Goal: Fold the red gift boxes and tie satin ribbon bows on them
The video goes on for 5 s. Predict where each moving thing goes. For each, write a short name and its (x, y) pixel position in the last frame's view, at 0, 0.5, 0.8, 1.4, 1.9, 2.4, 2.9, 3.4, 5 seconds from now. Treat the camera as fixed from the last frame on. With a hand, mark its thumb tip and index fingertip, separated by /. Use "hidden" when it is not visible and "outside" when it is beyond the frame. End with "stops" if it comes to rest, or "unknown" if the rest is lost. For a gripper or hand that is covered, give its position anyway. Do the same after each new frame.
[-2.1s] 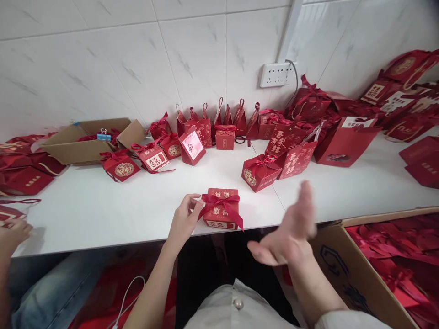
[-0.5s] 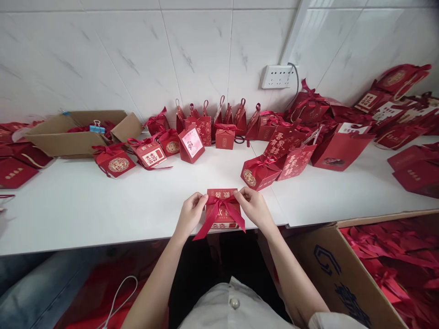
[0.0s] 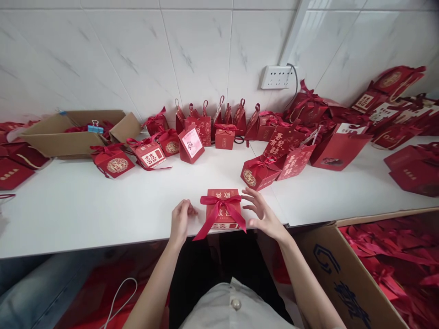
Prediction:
red gift box with gold characters and bow: (223, 209) (224, 211) (225, 210) (225, 208) (226, 209) (222, 209) (224, 208) (224, 209) outside
left hand: (190, 200)/(189, 213) (223, 198)/(224, 199) (223, 200)/(223, 198) (222, 199)/(221, 197) (223, 199)/(219, 192) (209, 191)/(204, 201) (205, 198)/(202, 211) (206, 196)/(203, 209) (258, 219)/(251, 220)
right hand: (247, 220)/(244, 190) (239, 215)/(246, 229) (239, 216)/(246, 230) (245, 222)/(250, 235) (205, 236)/(208, 258) (231, 187)/(247, 202) (239, 190)/(243, 203) (240, 190)/(242, 204) outside

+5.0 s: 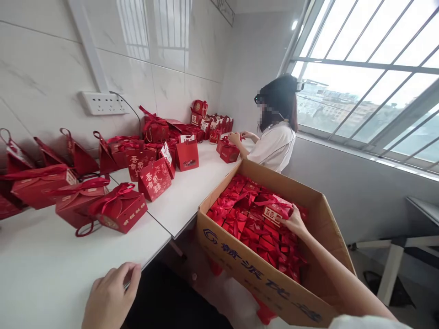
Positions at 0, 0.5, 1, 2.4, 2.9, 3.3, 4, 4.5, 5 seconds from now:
red gift box with gold characters and bow: (277, 210) (268, 214) (255, 218) (255, 218) (255, 218) (255, 218) hidden hidden hidden
red gift box with round gold emblem and ribbon: (122, 209) (122, 209) (122, 209) (72, 294) (65, 313) (52, 311) outside outside (27, 328)
left hand: (139, 269)/(135, 277) (139, 270)/(137, 276) (137, 274)/(142, 280) (14, 300)/(19, 326) outside unknown

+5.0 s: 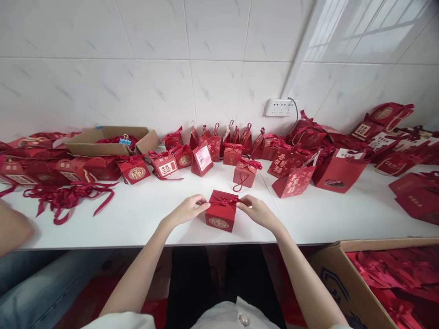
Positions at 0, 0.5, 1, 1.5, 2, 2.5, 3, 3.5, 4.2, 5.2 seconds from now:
red gift box with round gold emblem and ribbon: (222, 211) (225, 217) (225, 219) (226, 219) (225, 219) (223, 220) (223, 221) stops
left hand: (209, 205)/(207, 208) (211, 210)/(205, 223) (209, 212)/(200, 223) (214, 213)/(207, 222) (211, 212)/(210, 216) (205, 215)/(203, 217) (216, 204)/(216, 205) (220, 200)/(218, 207) (217, 203)/(215, 209) (219, 205)/(222, 213)
right hand: (238, 202)/(241, 207) (247, 201)/(255, 216) (250, 208)/(256, 222) (243, 205)/(246, 217) (228, 202)/(222, 206) (230, 201)/(221, 203) (226, 204)/(217, 204) (225, 206)/(220, 212) (223, 208)/(221, 205) (224, 208)/(220, 208)

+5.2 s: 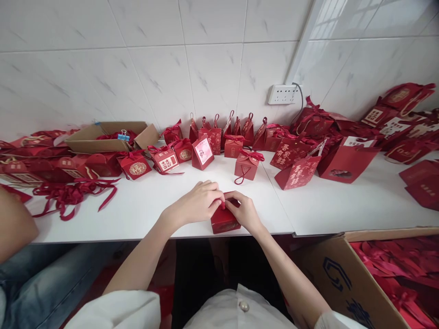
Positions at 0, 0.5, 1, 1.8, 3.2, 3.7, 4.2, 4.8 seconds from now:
left hand: (219, 199)/(222, 207) (224, 193)/(224, 194) (224, 194)/(225, 195) (220, 199)/(224, 208) (212, 211)/(214, 217) (212, 209)/(210, 219) (213, 210)/(211, 220) (214, 213)/(213, 218)
right hand: (225, 202)/(221, 202) (225, 202)/(222, 204) (224, 202)/(221, 206) (228, 199)/(225, 205) (244, 202)/(237, 206) (242, 201)/(246, 218) (236, 205)/(239, 213) (239, 201)/(244, 205)

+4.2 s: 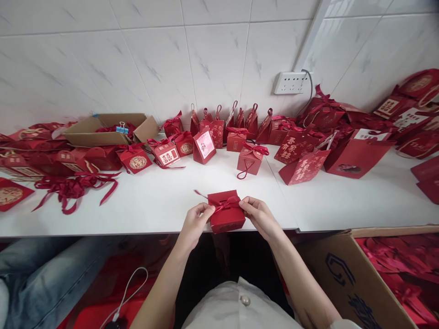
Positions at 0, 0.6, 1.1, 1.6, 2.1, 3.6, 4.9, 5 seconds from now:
left hand: (215, 206)/(213, 215) (216, 209)/(216, 213) (217, 212)/(213, 218) (215, 215)/(211, 222) (216, 211)/(209, 222) (213, 204)/(212, 205) (215, 208)/(209, 221) (214, 208)/(209, 220)
right hand: (239, 201)/(243, 209) (243, 197)/(247, 201) (218, 201)/(219, 207) (223, 190)/(221, 195) (235, 206)/(245, 219) (239, 194)/(239, 198) (240, 202)/(246, 211) (241, 202)/(247, 210)

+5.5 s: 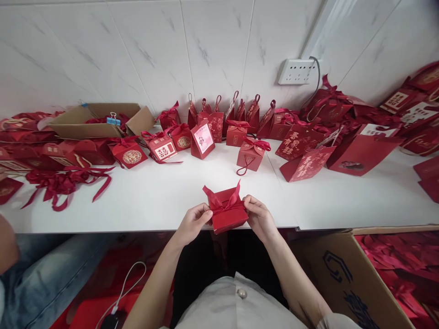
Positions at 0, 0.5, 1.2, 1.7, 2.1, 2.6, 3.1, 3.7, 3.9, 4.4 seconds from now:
red gift box with round gold emblem and ribbon: (228, 210) (231, 209) (236, 210) (236, 210) (237, 209) (237, 209) (234, 207) stops
left hand: (213, 209)/(208, 219) (220, 230)/(212, 197) (217, 219)/(210, 196) (225, 204)/(217, 214) (221, 205)/(213, 218) (221, 204)/(213, 216) (219, 203)/(213, 213) (226, 200)/(222, 185) (224, 201)/(219, 188) (216, 197)/(217, 204)
right hand: (244, 202)/(249, 208) (250, 220)/(247, 198) (258, 215)/(255, 188) (247, 200)/(254, 212) (253, 201)/(257, 209) (246, 187)/(247, 194) (247, 178)/(250, 184) (249, 196)/(253, 209) stops

